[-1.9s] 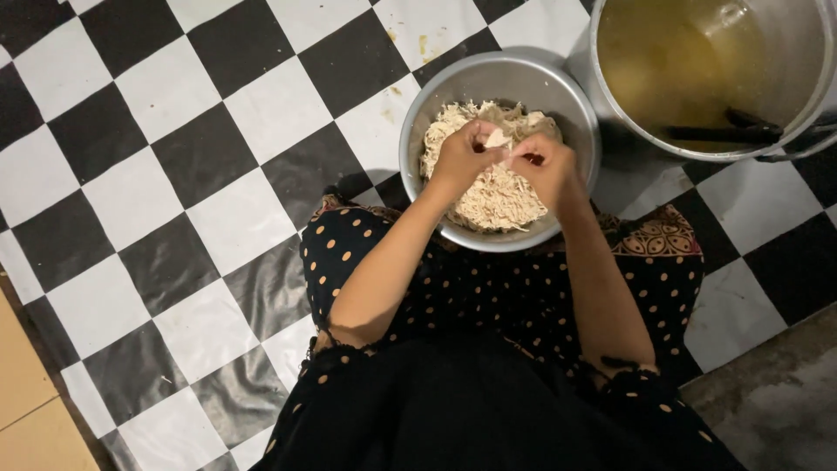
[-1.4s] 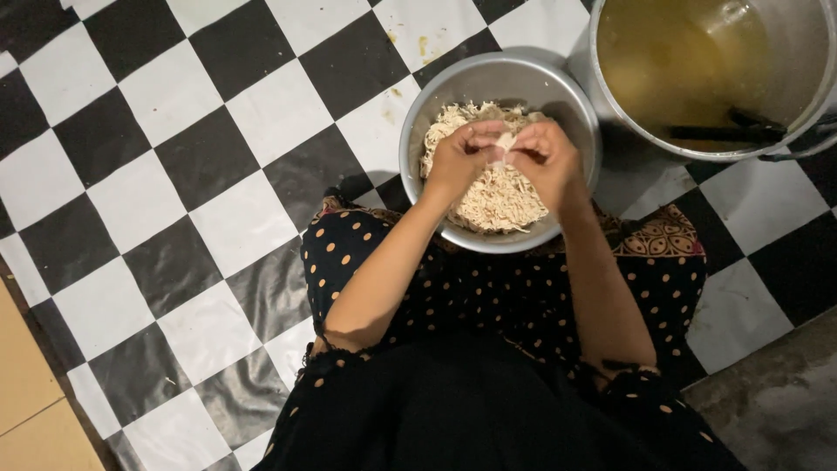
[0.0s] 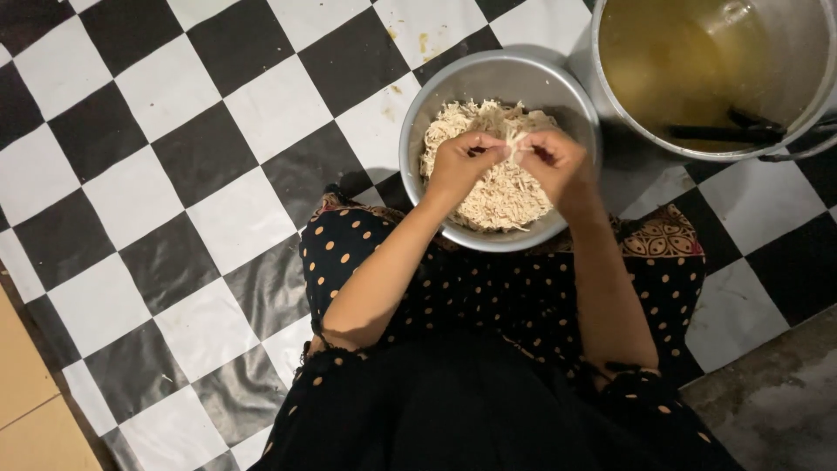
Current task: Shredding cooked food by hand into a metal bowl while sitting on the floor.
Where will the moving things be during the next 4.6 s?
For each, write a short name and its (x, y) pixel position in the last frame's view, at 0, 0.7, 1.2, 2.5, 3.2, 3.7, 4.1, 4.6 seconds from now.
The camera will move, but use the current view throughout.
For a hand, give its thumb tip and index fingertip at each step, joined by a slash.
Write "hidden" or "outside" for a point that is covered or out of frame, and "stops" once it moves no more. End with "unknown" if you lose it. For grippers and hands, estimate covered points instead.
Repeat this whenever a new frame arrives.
small piece of cooked chicken: (513, 145) (519, 150) (493, 140) (508, 143) (508, 142) (509, 143) (508, 147) (515, 159)
left hand: (505, 157)/(503, 145) (507, 161)/(506, 149) (495, 152)/(486, 147) (513, 157)/(510, 138) (504, 149)/(496, 139) (503, 149)/(497, 134) (504, 158)/(503, 146) (508, 169)/(507, 161)
right hand: (519, 158)/(517, 146) (541, 151)/(530, 142) (530, 150)/(524, 143) (521, 144)/(513, 138) (521, 154)/(519, 141) stops

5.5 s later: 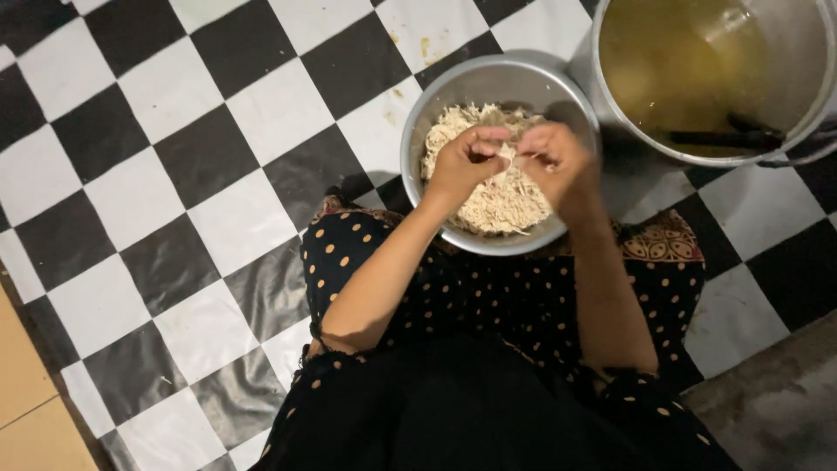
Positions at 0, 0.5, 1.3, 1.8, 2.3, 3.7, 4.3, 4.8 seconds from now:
left hand: (513, 166)/(505, 134) (508, 159)/(503, 129) (504, 162)/(502, 136) (504, 162)/(505, 145) (508, 159)/(507, 148) (513, 145)/(503, 133) (508, 146)/(505, 118) (515, 164)/(517, 133)
right hand: (519, 159)/(523, 142) (524, 163)/(520, 149) (537, 152)/(525, 146) (517, 161)/(517, 151) (517, 167)/(515, 151) (516, 155)/(534, 126) (512, 169)/(537, 125) (504, 168)/(515, 131)

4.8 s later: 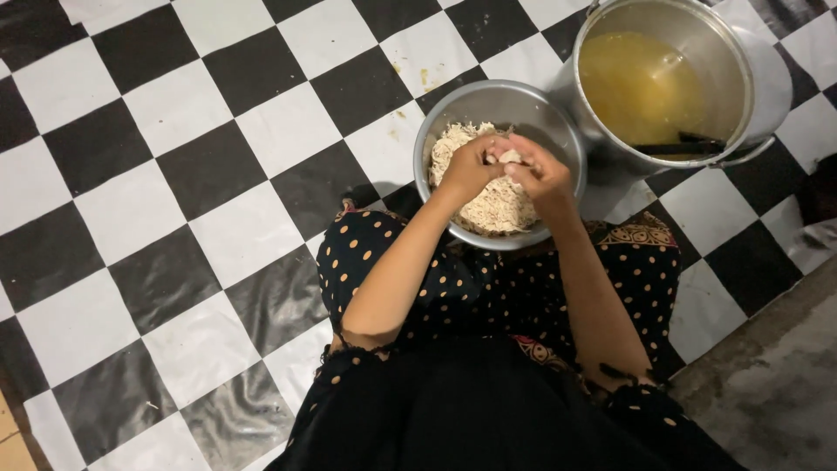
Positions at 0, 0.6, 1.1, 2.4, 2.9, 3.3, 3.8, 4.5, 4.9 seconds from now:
large chunk of cooked chicken: (511, 157) (520, 169) (530, 175) hidden (532, 147) stops
small piece of cooked chicken: hidden hidden hidden hidden hidden (484, 167) (495, 164) (502, 169) (505, 167)
left hand: (510, 168)/(511, 143) (513, 165)/(512, 149) (509, 155)/(510, 143) (505, 164)/(499, 155) (468, 183)/(463, 176) (483, 164)/(485, 156) (499, 176)/(494, 166) (498, 180)/(495, 165) (497, 180)/(500, 156)
right hand: (505, 169)/(512, 139) (522, 159)/(526, 143) (561, 150)/(561, 139) (524, 152)/(517, 146) (478, 199)/(479, 193) (503, 177)/(509, 170) (504, 178)/(506, 167) (503, 172)/(507, 153) (516, 169)/(516, 159)

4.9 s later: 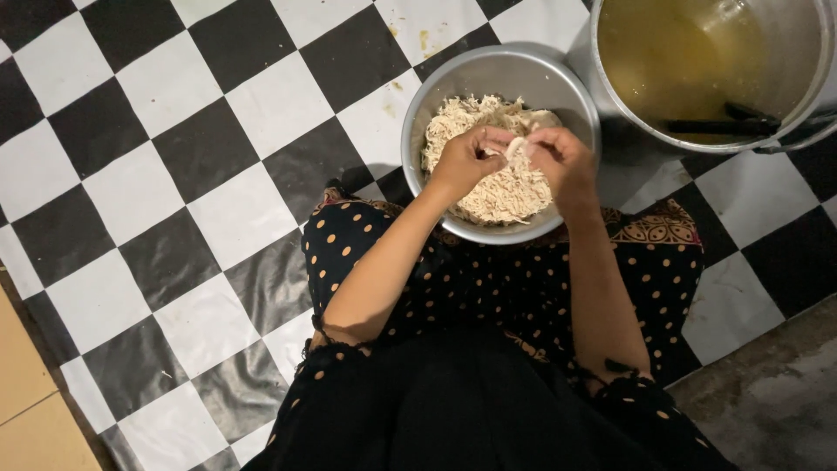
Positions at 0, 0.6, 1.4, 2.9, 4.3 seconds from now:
right hand: (528, 152)/(529, 140) (510, 160)/(512, 149) (521, 160)/(519, 148) (524, 162)/(521, 153) (513, 168)/(511, 152)

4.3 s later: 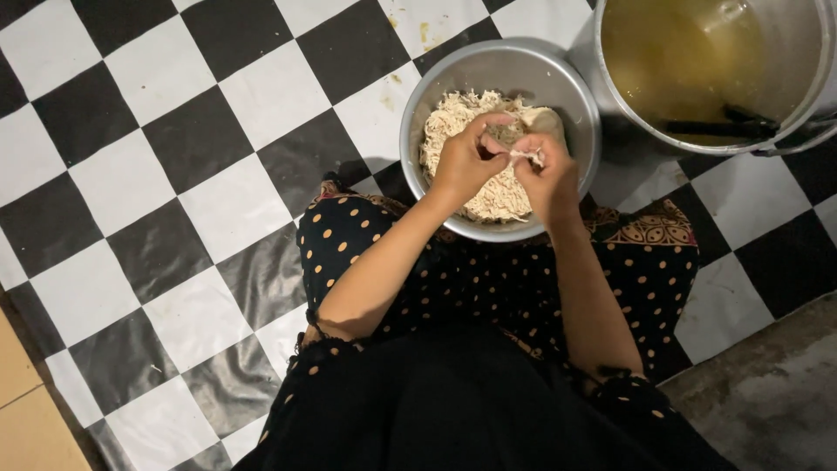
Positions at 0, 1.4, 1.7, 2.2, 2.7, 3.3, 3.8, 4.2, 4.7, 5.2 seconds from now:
small piece of cooked chicken: (521, 154) (505, 144) (510, 136) (508, 142) (507, 148) (494, 147) (498, 149) (500, 151) (500, 159) (501, 147)
left hand: (508, 160)/(510, 123) (494, 154)/(497, 122) (499, 146)/(505, 107) (463, 153)/(462, 146) (491, 155)/(497, 143) (495, 152)/(501, 115) (495, 162)/(489, 149) (494, 157)/(496, 149) (501, 166)/(500, 156) (497, 154)/(495, 136)
right hand: (518, 162)/(516, 146) (522, 145)/(518, 136) (515, 139)/(514, 125) (498, 172)/(496, 161) (514, 149)/(510, 136) (502, 149)/(496, 130) (532, 145)/(531, 137) (508, 157)/(502, 142) (511, 157)/(509, 151) (513, 143)/(509, 135)

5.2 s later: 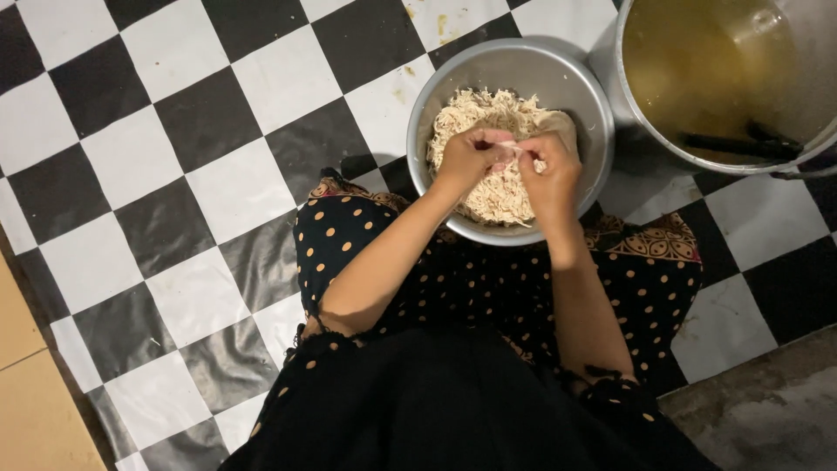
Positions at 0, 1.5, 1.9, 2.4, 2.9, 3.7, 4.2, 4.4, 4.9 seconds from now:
small piece of cooked chicken: (510, 147) (496, 139) (504, 144) (499, 144) (493, 138) (512, 154) stops
left hand: (506, 154)/(505, 135) (494, 139)/(507, 130) (510, 157)/(512, 129) (507, 154)/(506, 122) (496, 146)/(499, 110) (509, 159)/(512, 146) (503, 146)/(503, 135) (504, 149)/(505, 137) (509, 157)/(516, 135)
right hand: (522, 143)/(519, 135) (635, 126)/(635, 116) (518, 161)/(527, 135) (537, 153)/(528, 142) (540, 145)/(534, 138) (518, 160)/(517, 150) (514, 161)/(514, 155) (517, 158)/(519, 142) (518, 156)/(520, 143)

